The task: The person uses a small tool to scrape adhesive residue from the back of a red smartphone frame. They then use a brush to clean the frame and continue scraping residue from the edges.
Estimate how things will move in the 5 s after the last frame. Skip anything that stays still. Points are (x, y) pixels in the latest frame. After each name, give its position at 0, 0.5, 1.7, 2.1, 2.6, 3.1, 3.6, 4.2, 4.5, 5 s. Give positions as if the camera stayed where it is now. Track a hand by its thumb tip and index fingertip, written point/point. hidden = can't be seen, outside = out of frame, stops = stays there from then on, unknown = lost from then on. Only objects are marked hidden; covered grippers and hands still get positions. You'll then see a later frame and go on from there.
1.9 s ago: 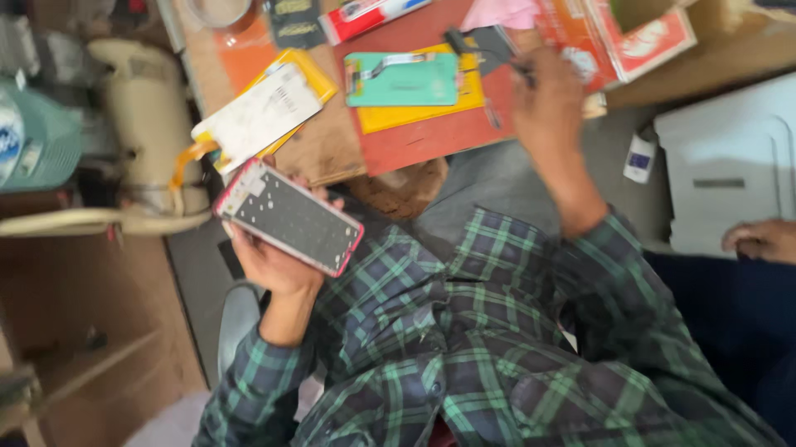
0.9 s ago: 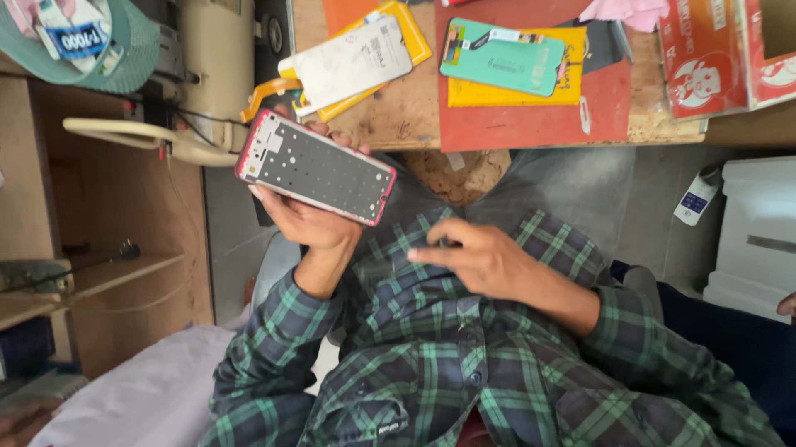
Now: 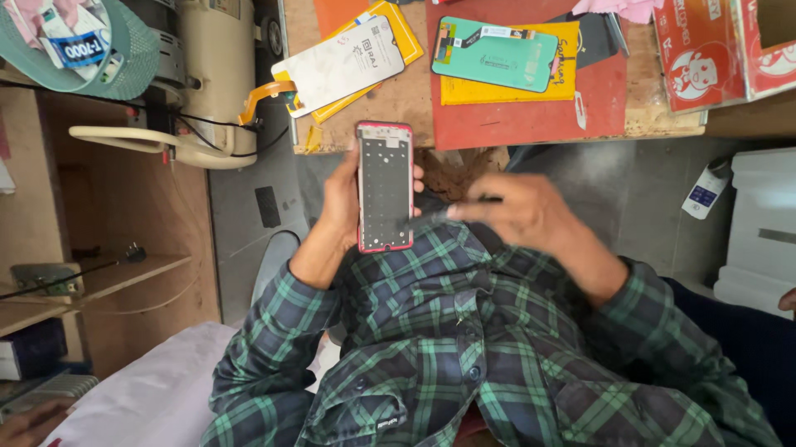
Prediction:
red smartphone frame: (386, 186) (396, 214) (415, 210) (430, 226) (443, 229) (445, 244) (434, 250) (403, 241) (492, 371) (476, 222)
black cleaning brush: (445, 216) (440, 226) (488, 139) (412, 244) (462, 213) (489, 202) (518, 191) (527, 155) (655, 78) (661, 27)
left hand: (349, 128)/(415, 137) (401, 155)/(443, 181) (395, 156)/(458, 174) (419, 156)/(476, 186) (440, 157)/(493, 197) (432, 154)/(506, 213) (473, 197)/(467, 233) (420, 158)/(427, 213) (483, 298)/(490, 330) (453, 206)/(454, 201)
right hand: (489, 210)/(457, 210) (494, 216)/(462, 222) (510, 168)/(501, 147) (466, 242)/(445, 239) (494, 212)/(478, 208) (530, 185)/(518, 179) (538, 197)/(534, 187) (549, 165)/(550, 158) (659, 105)/(659, 82) (631, 65)/(639, 41)

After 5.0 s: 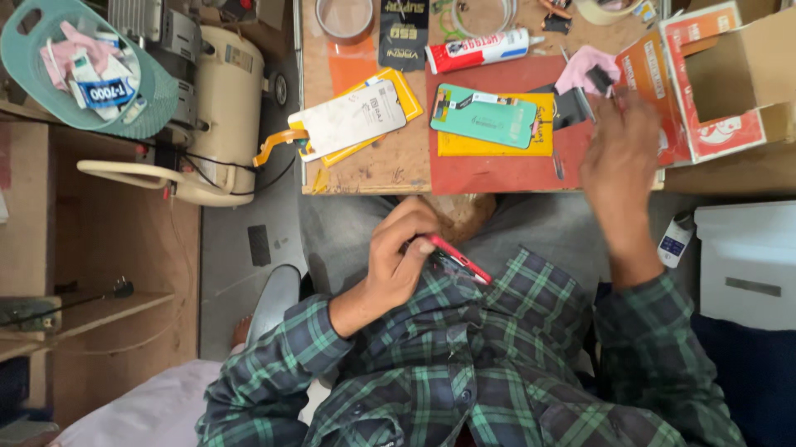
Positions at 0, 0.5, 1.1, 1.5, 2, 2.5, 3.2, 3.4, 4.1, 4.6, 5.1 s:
red smartphone frame: (455, 260) (455, 224) (445, 195) (447, 198) (446, 208) (443, 213) (430, 274) (435, 277) (441, 268) (444, 280) (442, 282)
black cleaning brush: (609, 94) (595, 130) stops
small thin metal scraping tool: (485, 174) (485, 174) (485, 174) (485, 174) (485, 174) (485, 174) (485, 174) (483, 179) (458, 242) (443, 261) (469, 257)
left hand: (434, 244)/(435, 239) (458, 278)/(466, 269) (414, 204)/(453, 177) (406, 220)/(458, 182) (407, 229)/(451, 205) (402, 241)/(459, 204) (422, 256)/(423, 251) (425, 253)/(402, 224) (435, 264)/(439, 249) (443, 271)/(442, 263) (439, 278)/(438, 270)
right hand: (589, 125)/(594, 105) (476, 223)/(453, 211) (481, 220)/(453, 202) (488, 228)/(454, 209) (486, 242)/(457, 220) (481, 247)/(457, 221) (504, 200)/(506, 191) (490, 183)/(490, 175) (474, 243)/(481, 235) (467, 266)/(473, 257) (492, 261)/(495, 248)

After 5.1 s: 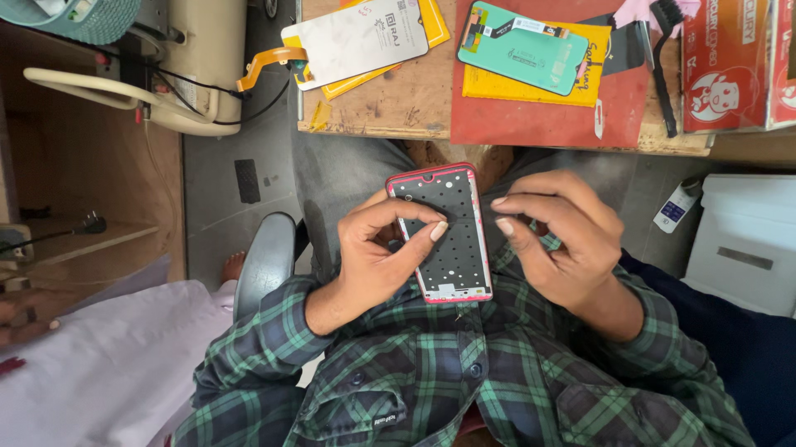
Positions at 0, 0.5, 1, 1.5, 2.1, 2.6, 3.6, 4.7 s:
small thin metal scraping tool: (490, 214) (464, 231) (455, 223) (465, 231) (466, 225) (471, 228) stops
right hand: (500, 215)/(506, 201) (473, 240)/(480, 217) (463, 226)/(466, 215) (483, 229)/(484, 220) (480, 228)/(483, 213) (482, 229)/(486, 214) (483, 232)/(486, 217) (490, 232)/(492, 216)

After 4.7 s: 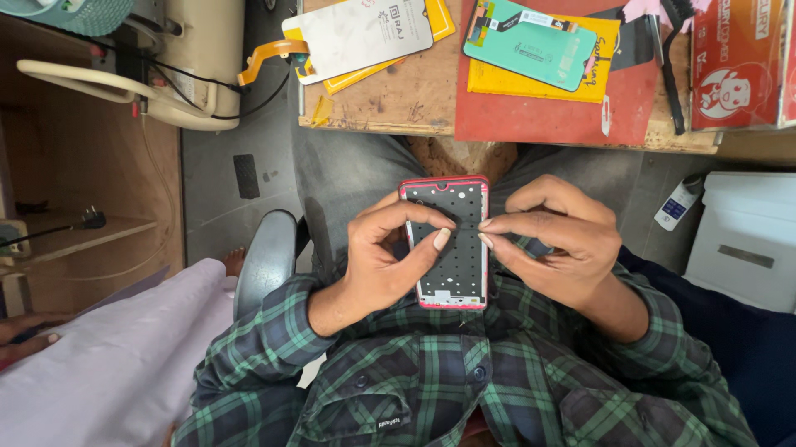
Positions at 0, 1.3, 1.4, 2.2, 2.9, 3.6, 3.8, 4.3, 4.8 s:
red smartphone frame: (446, 242) (448, 248) (449, 249) (459, 263) (475, 279) (478, 283) stops
small thin metal scraping tool: (473, 230) (472, 245) (472, 245) (499, 240) (499, 231) (493, 237) (491, 238) stops
left hand: (443, 235)/(448, 226) (447, 247)/(449, 238) (449, 248)/(449, 238) (457, 260)/(463, 244) (472, 277)/(449, 217) (476, 282)/(473, 220) (472, 276)/(475, 223) (463, 256)/(483, 229) (463, 249)/(479, 231)
right hand: (488, 234)/(489, 218) (489, 246)/(494, 230) (491, 246)/(495, 230) (507, 240)/(513, 223) (511, 233)/(520, 214) (504, 238)/(512, 223) (503, 239)/(511, 221) (503, 243)/(507, 225) (501, 243)/(503, 229)

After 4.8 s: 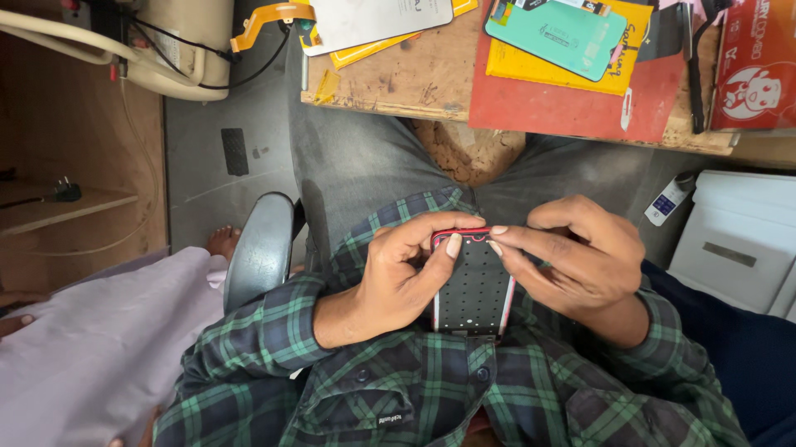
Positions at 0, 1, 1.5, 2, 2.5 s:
left hand: (458, 240)/(475, 222) (453, 244)/(471, 226) (454, 246)/(472, 226) (452, 241)/(460, 208) (463, 250)/(468, 240)
right hand: (496, 236)/(501, 222) (494, 240)/(501, 221) (492, 247)/(501, 227) (493, 241)/(503, 230) (482, 252)/(495, 253)

